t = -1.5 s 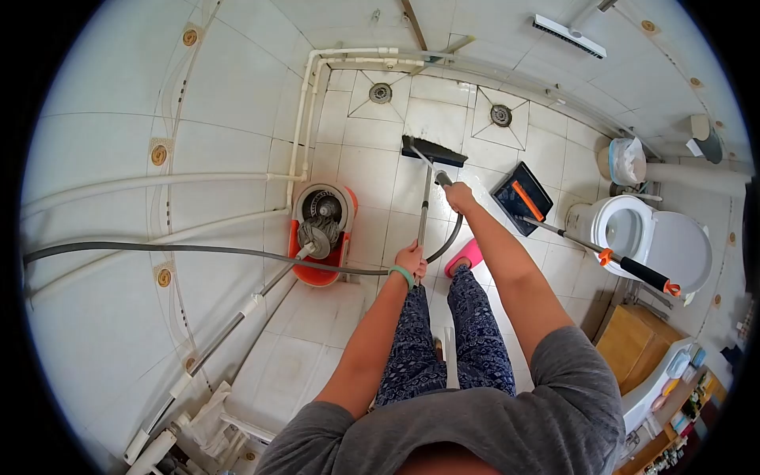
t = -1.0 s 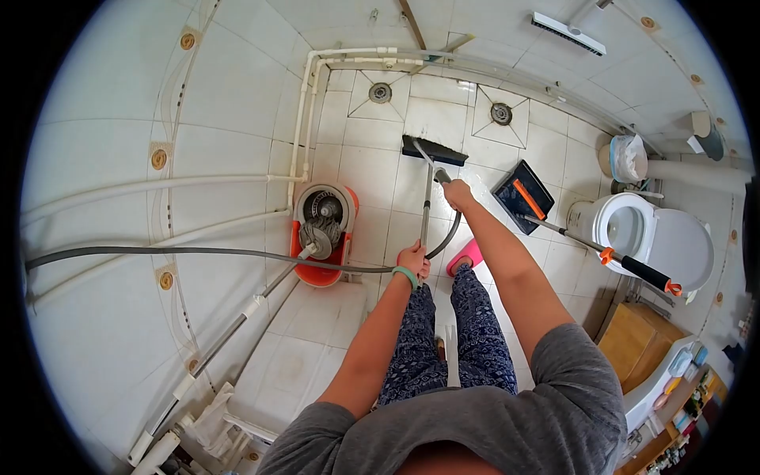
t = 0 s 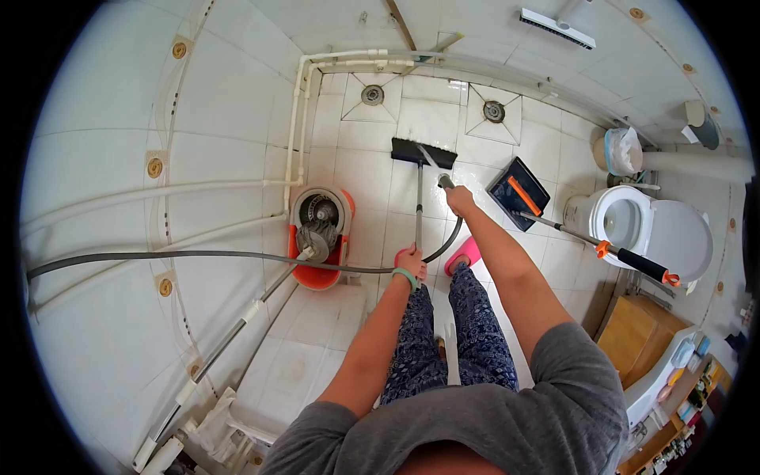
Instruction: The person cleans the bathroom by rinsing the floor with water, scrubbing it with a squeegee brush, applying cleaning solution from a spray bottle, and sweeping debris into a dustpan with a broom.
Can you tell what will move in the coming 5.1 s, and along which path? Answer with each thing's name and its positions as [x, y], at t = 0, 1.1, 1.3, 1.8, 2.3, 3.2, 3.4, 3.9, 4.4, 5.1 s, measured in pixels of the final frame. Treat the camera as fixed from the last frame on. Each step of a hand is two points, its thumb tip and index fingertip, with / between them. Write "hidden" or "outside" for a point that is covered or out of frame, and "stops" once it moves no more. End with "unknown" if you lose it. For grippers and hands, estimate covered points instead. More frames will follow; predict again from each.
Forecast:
black broom with metal handle: [420, 185] [422, 190] [425, 186] [429, 145] [430, 184] [428, 188] stops
gray handheld shower head with hose: [448, 184] [473, 197] [481, 192] [492, 195] [478, 201] [476, 197] [476, 198] [484, 200] [470, 202] [452, 195]
left hand: [421, 247]/[422, 253] [406, 246]/[409, 251] [411, 246]/[410, 250] [403, 245]/[397, 239] [397, 242]/[394, 231] [393, 260]/[389, 241] [403, 260]/[399, 253] [406, 259]/[402, 259] stops
right hand: [444, 188]/[451, 196] [471, 197]/[471, 214] [479, 199]/[478, 211] [491, 203]/[490, 209] [478, 207]/[478, 214] [474, 199]/[474, 217] [473, 200]/[475, 216] [478, 203]/[480, 219] [467, 206]/[472, 215] [450, 201]/[454, 211]

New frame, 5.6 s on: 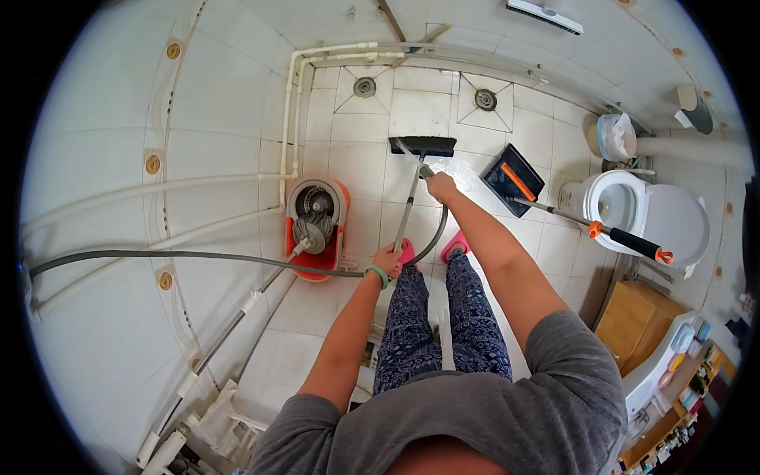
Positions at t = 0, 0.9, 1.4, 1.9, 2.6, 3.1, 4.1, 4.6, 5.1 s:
gray handheld shower head with hose: [427, 173] [432, 178] [444, 178] [453, 180] [459, 191] [462, 189] [450, 186] [425, 182] [421, 180]
left hand: [400, 251]/[405, 247] [404, 248]/[402, 240] [398, 251]/[397, 246] [392, 247]/[390, 248] [389, 244]/[390, 242] [389, 250]/[387, 245] stops
right hand: [423, 177]/[434, 186] [428, 187]/[434, 191] [440, 184]/[447, 190] [452, 188]/[456, 193] [456, 194]/[462, 203] [456, 193]/[461, 203] [445, 190]/[452, 199] [423, 187]/[432, 193] [415, 186]/[424, 192]

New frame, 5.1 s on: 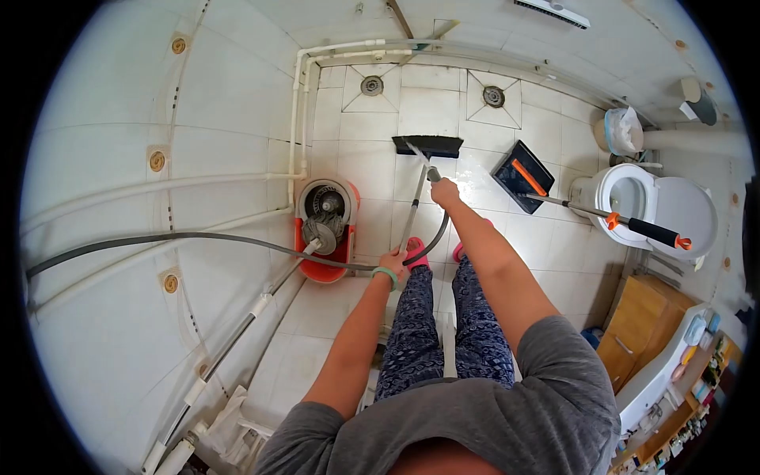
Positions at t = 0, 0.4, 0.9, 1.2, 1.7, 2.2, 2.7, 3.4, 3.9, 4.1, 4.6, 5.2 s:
black broom with metal handle: [422, 180] [422, 179] [419, 176] [422, 177] [423, 183] [430, 181] [443, 186] stops
gray handheld shower head with hose: [435, 176] [413, 184] [396, 180] [397, 178] [468, 185] [523, 225] [533, 238] [563, 253] [573, 239] [574, 231] [571, 224] [570, 246]
left hand: [406, 251]/[402, 247] [413, 252]/[410, 247] [406, 251]/[405, 246] [405, 245]/[405, 243] [401, 231]/[395, 244] [404, 231]/[405, 233] [419, 239]/[417, 236] [419, 242]/[418, 239] [424, 240]/[425, 241] stops
right hand: [429, 183]/[437, 188] [411, 194]/[418, 194] [396, 192]/[404, 187] [400, 192]/[408, 181] [462, 199]/[469, 193] [520, 237]/[526, 230] [533, 251]/[539, 246] [560, 260]/[560, 261] [570, 247]/[569, 250] [572, 237]/[572, 239] [568, 231]/[569, 231] [567, 250]/[564, 254]

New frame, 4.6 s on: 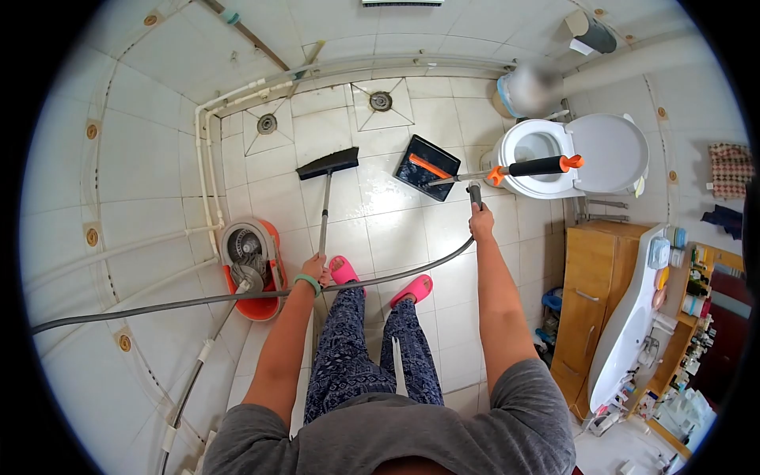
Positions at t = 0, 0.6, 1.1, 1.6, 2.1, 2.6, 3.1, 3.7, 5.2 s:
gray handheld shower head with hose: [475, 196] [480, 217] [474, 205] [482, 188] [477, 179] [474, 195] [472, 217] [416, 210] [377, 220]
left hand: [324, 256]/[326, 254] [325, 257]/[327, 256] [325, 257]/[328, 260] [329, 253]/[331, 254] [335, 250]/[333, 250] [335, 250]/[334, 250] [334, 254]/[335, 252] [327, 261]/[328, 259] [331, 275]/[332, 269]
right hand: [474, 204]/[476, 203] [478, 222]/[477, 228] [474, 214]/[474, 215] [479, 192]/[484, 190] [477, 188]/[481, 187] [476, 203]/[477, 206] [472, 222]/[472, 232] [414, 216]/[418, 221] [379, 229]/[384, 227]

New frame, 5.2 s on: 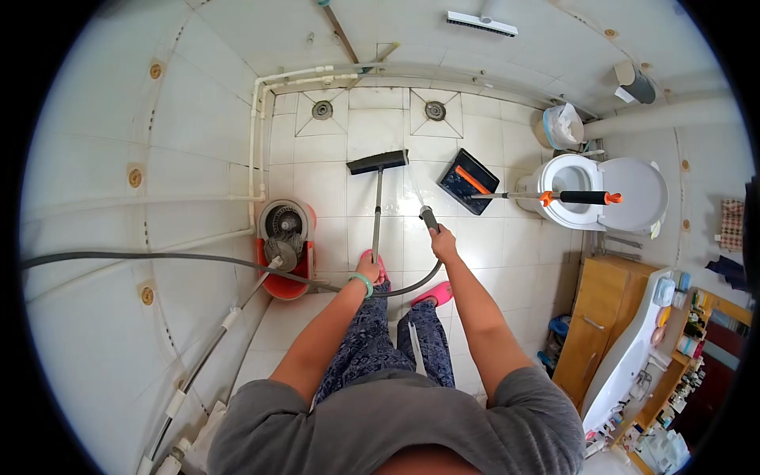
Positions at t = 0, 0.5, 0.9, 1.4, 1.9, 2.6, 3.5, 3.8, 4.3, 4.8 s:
black broom with metal handle: [379, 194] [374, 197] [370, 194] [374, 191] [374, 195] [377, 191] [388, 167] [382, 178] [397, 181] [385, 177]
gray handheld shower head with hose: [430, 220] [403, 214] [390, 225] [388, 220] [392, 212] [395, 203] [386, 195] [361, 188] [82, 108] hidden
left hand: [379, 263]/[381, 258] [381, 262]/[381, 265] [378, 257]/[382, 259] [352, 253]/[350, 237] unknown
right hand: [431, 228]/[435, 227] [405, 221]/[411, 224] [372, 236]/[398, 239] [374, 244]/[397, 232] [378, 235]/[397, 220] [375, 230]/[396, 221] [390, 225]/[382, 221] [365, 210]/[357, 206] [402, 193]/[408, 198] [394, 194]/[400, 196]

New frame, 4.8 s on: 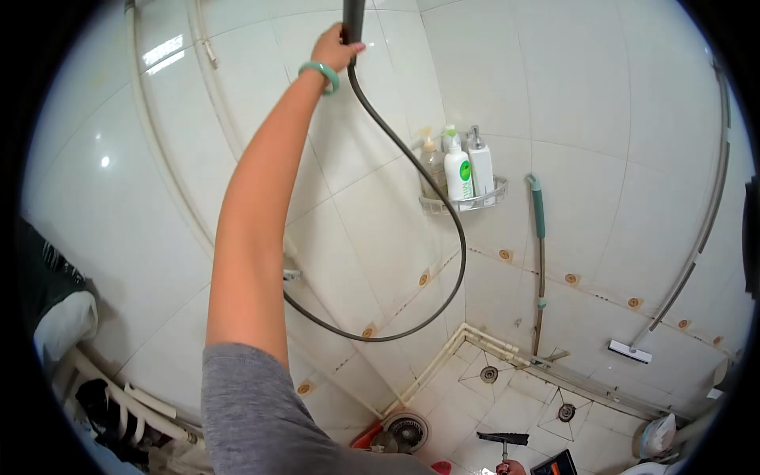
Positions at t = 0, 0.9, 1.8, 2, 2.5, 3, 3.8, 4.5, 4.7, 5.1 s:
black broom with metal handle: [505, 449] [502, 447] [517, 449] [525, 446] [544, 437] [550, 427] [578, 422] [591, 414] stops
left hand: [363, 46]/[352, 33] [353, 29]/[344, 21] [485, 360]/[495, 353] [493, 409]/[493, 407] [553, 468]/outside [567, 467]/[567, 469] outside [538, 340]/[541, 331] [545, 336]/[549, 328] [552, 335]/[556, 328]
right hand: [502, 462]/[505, 465] [500, 460]/[502, 466] outside outside outside outside outside outside stops

